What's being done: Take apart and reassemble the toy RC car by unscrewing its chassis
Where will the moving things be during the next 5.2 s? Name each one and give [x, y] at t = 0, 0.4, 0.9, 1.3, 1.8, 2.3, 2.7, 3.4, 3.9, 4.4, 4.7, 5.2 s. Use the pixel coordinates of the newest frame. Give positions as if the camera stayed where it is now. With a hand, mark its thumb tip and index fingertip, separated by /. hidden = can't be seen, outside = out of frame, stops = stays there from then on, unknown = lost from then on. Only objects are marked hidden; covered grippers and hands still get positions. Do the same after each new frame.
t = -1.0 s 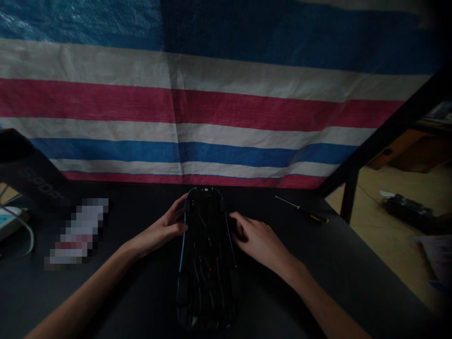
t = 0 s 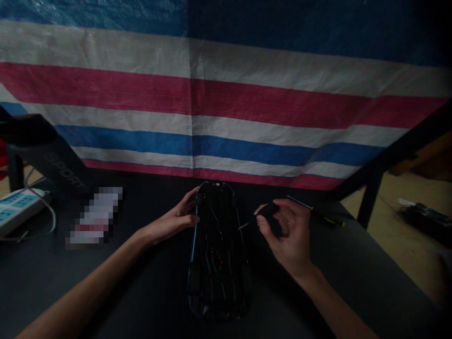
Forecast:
small dark-handled screwdriver: [258, 216] [256, 216] [250, 211] [246, 214] [250, 214] [251, 211] [247, 213] [251, 217] stops
right hand: [258, 220]/[274, 205] [255, 218]/[261, 204] [250, 213]/[240, 208] [244, 208]/[240, 210] [246, 215]/[238, 212] [247, 211]/[239, 208] [246, 212]/[233, 208] [249, 212]/[245, 211] [245, 212]/[244, 209] [248, 215]/[246, 215] [247, 218]/[246, 217] [242, 223]/[244, 221]

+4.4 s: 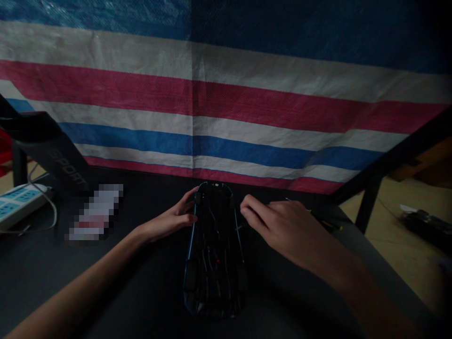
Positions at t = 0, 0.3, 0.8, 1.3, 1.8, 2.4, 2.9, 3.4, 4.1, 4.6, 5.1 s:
small dark-handled screwdriver: [247, 218] [250, 216] [249, 217] [249, 216] [248, 218] [247, 220] [251, 217] [250, 219] [267, 203] [293, 213] [292, 216]
right hand: [246, 215]/[244, 214] [245, 217]/[244, 217] [239, 222]/[242, 220] [247, 212]/[247, 212] [245, 212]/[244, 214] [239, 222]/[239, 221] [246, 216]/[243, 215] [247, 221]/[241, 219] [267, 190]/[259, 199] [285, 217]/[283, 217] [283, 220]/[282, 220]

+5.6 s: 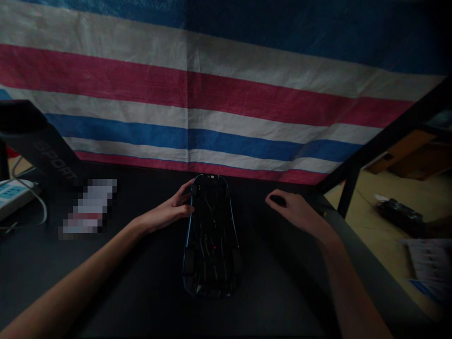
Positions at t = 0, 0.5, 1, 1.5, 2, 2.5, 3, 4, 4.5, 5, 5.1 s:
small dark-handled screwdriver: [278, 200] [200, 212] [200, 198] [204, 191] [207, 193] [205, 194] [202, 196] [201, 201] stops
right hand: [266, 202]/[263, 202] [195, 219]/[195, 217] [193, 204]/[191, 206] [196, 193]/[192, 195] [203, 193]/[200, 195] [200, 195]/[198, 197] [194, 196]/[194, 198] [192, 203]/[188, 201] [194, 206]/[189, 202] stops

